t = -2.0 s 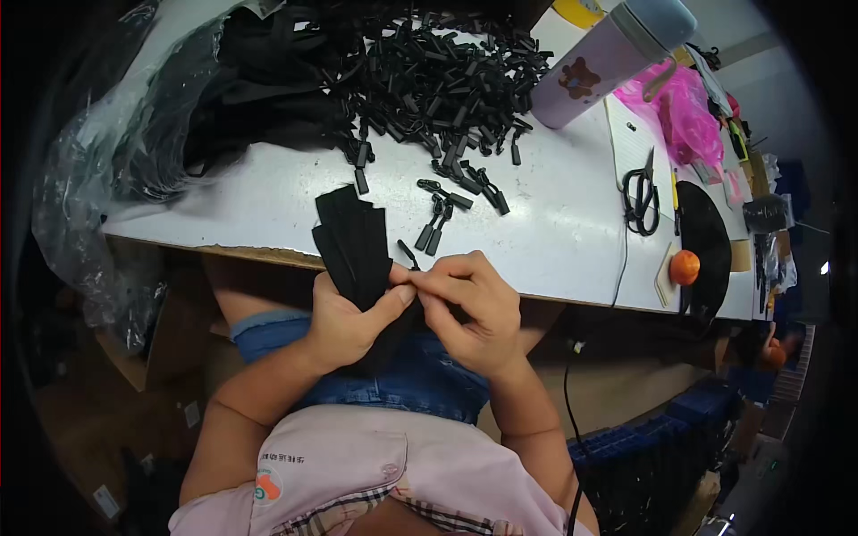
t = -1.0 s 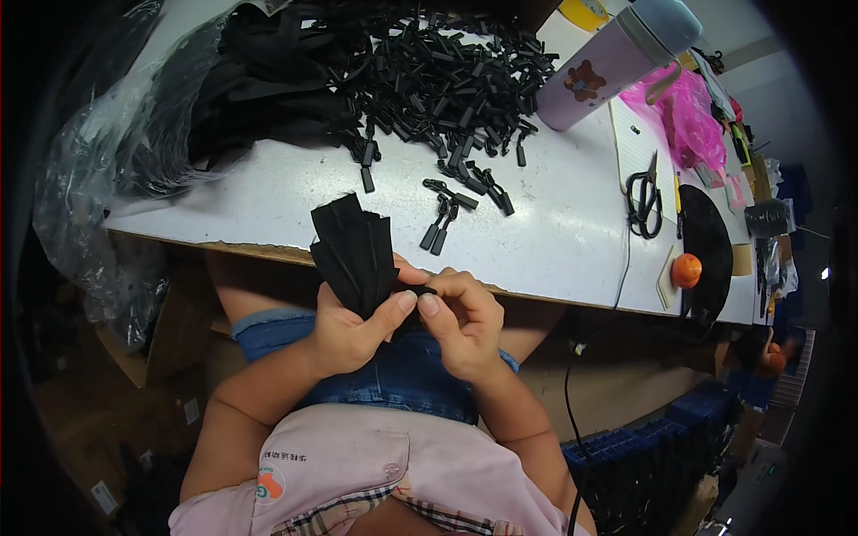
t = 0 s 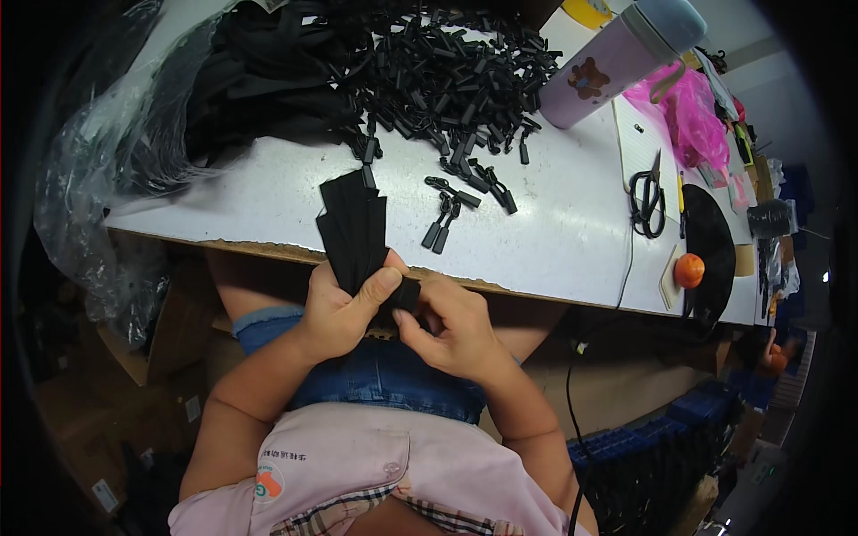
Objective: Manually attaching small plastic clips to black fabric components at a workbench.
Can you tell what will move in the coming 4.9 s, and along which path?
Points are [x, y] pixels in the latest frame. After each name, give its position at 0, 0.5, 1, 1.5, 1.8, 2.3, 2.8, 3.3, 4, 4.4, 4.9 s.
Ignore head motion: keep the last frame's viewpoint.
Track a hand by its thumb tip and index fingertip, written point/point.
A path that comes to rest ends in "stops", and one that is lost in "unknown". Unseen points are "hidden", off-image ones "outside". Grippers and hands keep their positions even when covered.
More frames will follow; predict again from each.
bundle of black zipper strips: [357, 248] [348, 266] [338, 250] [349, 250] [370, 262] [349, 260] [340, 268] [348, 243] [363, 249] [364, 256] [371, 270]
black zipper slider with pull tab: [453, 192] [453, 192] [434, 209] [415, 226] [411, 251] [398, 244] [409, 242] hidden hidden hidden hidden
left hand: [398, 274]/[399, 274] [396, 302]/[396, 287] [372, 261]/[378, 249] [394, 274]/[393, 268] [412, 282]/[409, 273] [411, 281]/[411, 266] [400, 274]/[402, 254] [403, 270]/[411, 252] [418, 277]/[424, 260] [410, 285]/[416, 262] [414, 304]/[415, 291]
right hand: [397, 325]/[403, 305] [413, 298]/[418, 292] [426, 187]/[439, 179] [444, 238]/[441, 224] [435, 277]/[436, 260] [426, 277]/[429, 260] [429, 272]/[426, 261] [435, 286]/[434, 282] [426, 280]/[435, 275] [428, 290]/[420, 288] [422, 299]/[431, 280]

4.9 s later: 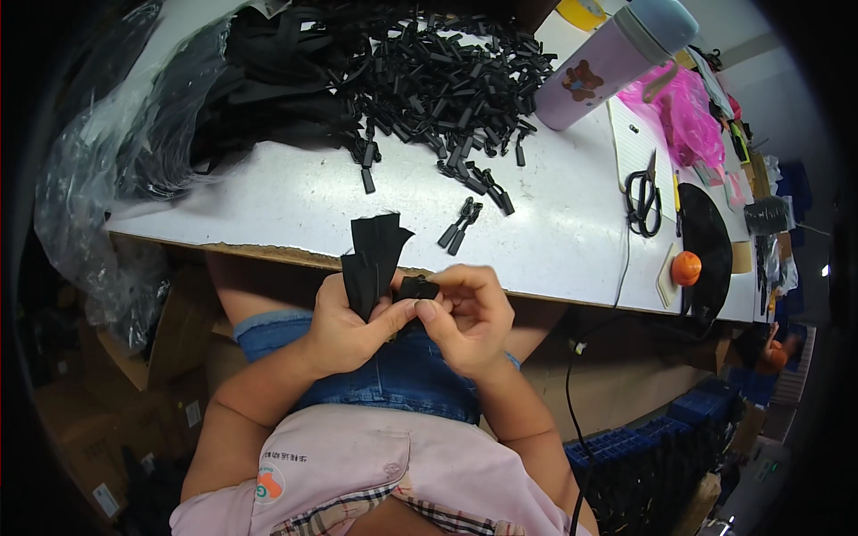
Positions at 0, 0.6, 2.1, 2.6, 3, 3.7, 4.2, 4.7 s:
bundle of black zipper strips: [371, 272] [374, 269] [369, 257] [395, 263] [379, 261] [362, 256] [368, 262] [375, 263]
black zipper slider with pull tab: [463, 230] [463, 230] [463, 230] [463, 230] [463, 230] [463, 230] [477, 238] [419, 256]
left hand: [414, 305]/[414, 292] [418, 306]/[416, 294] [389, 263]/[410, 282] [393, 278]/[404, 311] [410, 299]/[414, 283] [395, 284]/[405, 277] [411, 287]/[413, 277] [418, 286]/[421, 276]
right hand: [422, 300]/[431, 281] [423, 302]/[433, 290] [545, 414]/[539, 412] [498, 401]/[523, 366] [422, 291]/[430, 274] [466, 230]/[467, 219] [497, 229]/[499, 224] [437, 282]/[442, 271]

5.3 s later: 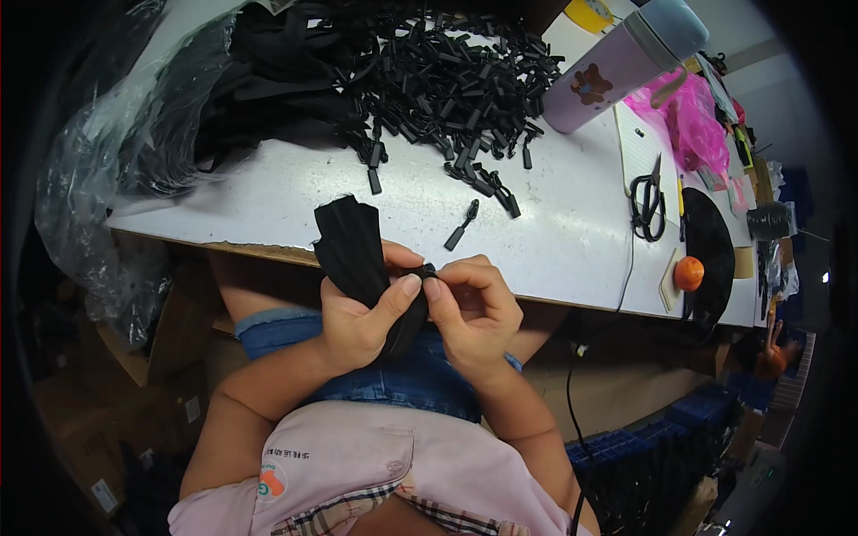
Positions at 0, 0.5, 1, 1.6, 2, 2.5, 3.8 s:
bundle of black zipper strips: [357, 261] [367, 259] [369, 258] [370, 259] [386, 258] [363, 268] [366, 256]
left hand: [414, 282]/[416, 259] [416, 286]/[424, 269] [417, 281]/[426, 262] [416, 286]/[419, 277] [408, 277]/[411, 268] [405, 302]/[407, 275] [398, 278]/[409, 268]
right hand: [429, 285]/[439, 275] [437, 291]/[441, 288] [431, 285]/[440, 281] [430, 293]/[437, 285] [416, 288]/[424, 257] [428, 294]/[421, 289] [459, 209]/[465, 198]

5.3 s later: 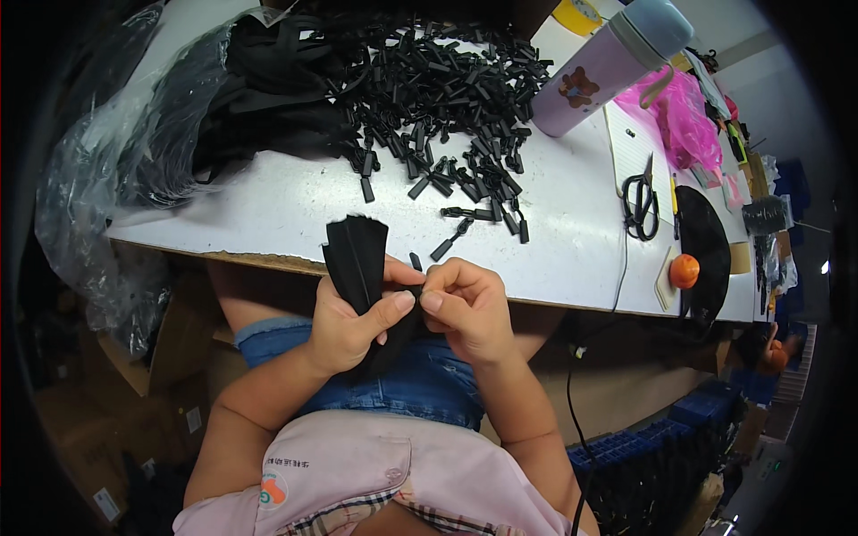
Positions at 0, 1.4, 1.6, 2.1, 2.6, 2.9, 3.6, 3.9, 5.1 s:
bundle of black zipper strips: [358, 272] [354, 261] [384, 275] [363, 285] [363, 265] [371, 270] [387, 278] [386, 282] [375, 286]
black zipper slider with pull tab: [468, 213] [468, 213] [468, 213] [468, 213] [448, 216] [434, 232] [428, 280] hidden hidden
left hand: [405, 295]/[412, 278] [389, 274]/[393, 276] [398, 288]/[407, 297] [406, 305]/[404, 291] [388, 268]/[398, 265] [399, 277]/[406, 273] [417, 293]/[414, 280] [415, 287]/[412, 275] [408, 291]/[412, 274]
right hand: [429, 295]/[430, 291] [398, 319]/[400, 301] [412, 284]/[415, 245] [420, 310]/[418, 305] [442, 220]/[451, 210] [442, 248]/[440, 237] [447, 287]/[437, 273] [440, 284]/[427, 271] [421, 295]/[418, 291]

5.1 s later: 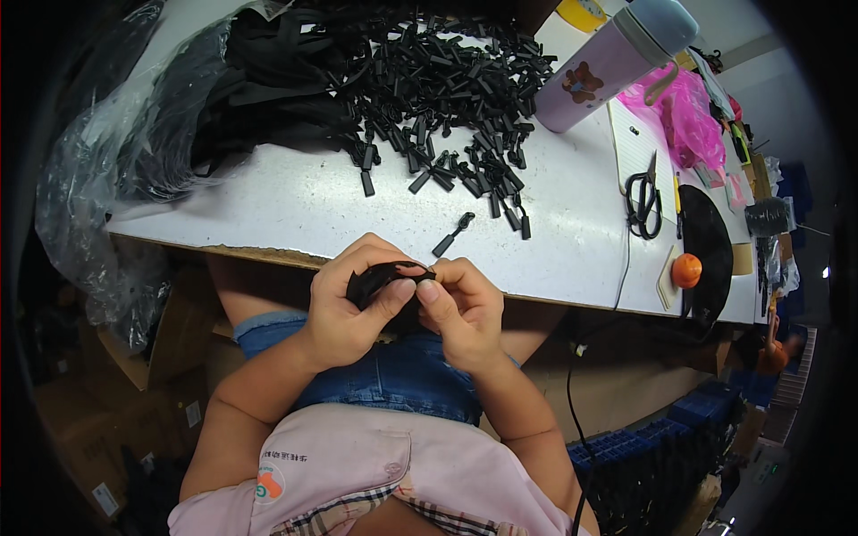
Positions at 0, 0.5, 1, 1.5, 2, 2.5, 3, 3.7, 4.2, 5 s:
bundle of black zipper strips: [375, 281] [362, 259] [450, 278] [400, 291] [401, 287] [392, 278] [391, 290] [389, 281] [386, 285] [373, 276]
black zipper slider with pull tab: hidden hidden hidden hidden hidden hidden hidden [497, 203] [443, 267] [440, 263]
left hand: [409, 286]/[413, 270] [390, 262]/[391, 261] [383, 282]/[393, 295] [408, 294]/[410, 253] [416, 296]/[411, 292] [402, 283]/[411, 295] [434, 306]/[427, 301] [419, 280]/[419, 271] [428, 287]/[428, 278] [420, 285]/[425, 268]
right hand: [422, 291]/[419, 287] [389, 317]/[396, 294] [578, 258]/[566, 248] [417, 301]/[429, 251] [434, 272]/[435, 241] [508, 239]/[521, 212] [448, 307]/[452, 302] [507, 209]/[509, 200] [457, 289]/[451, 275] [440, 290]/[441, 282]

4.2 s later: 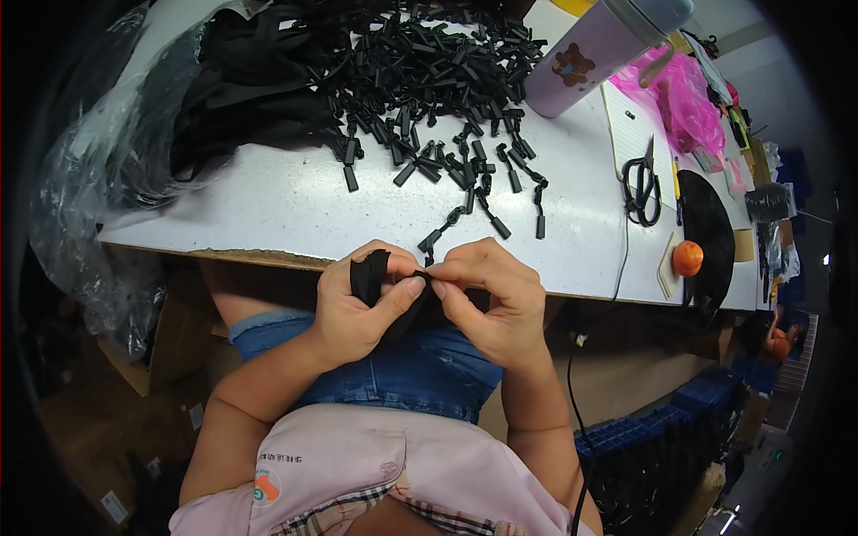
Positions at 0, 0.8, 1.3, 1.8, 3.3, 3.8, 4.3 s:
bundle of black zipper strips: [371, 281] [357, 273] [362, 276] [360, 285] [372, 274] [369, 310] [375, 287]
black zipper slider with pull tab: [493, 218] [493, 218] [493, 218] [493, 218] [493, 218] [493, 218] [480, 191]
left hand: [416, 282]/[415, 273] [405, 281]/[411, 262] [409, 287]/[417, 272] [406, 287]/[414, 270] [398, 294]/[408, 288] [408, 301]/[407, 288] [396, 269]/[408, 262]
right hand: [445, 283]/[438, 269] [427, 285]/[428, 276] [431, 286]/[429, 284] [422, 292]/[417, 289] [404, 297]/[420, 285] [420, 295]/[415, 292] [484, 205]/[488, 202]

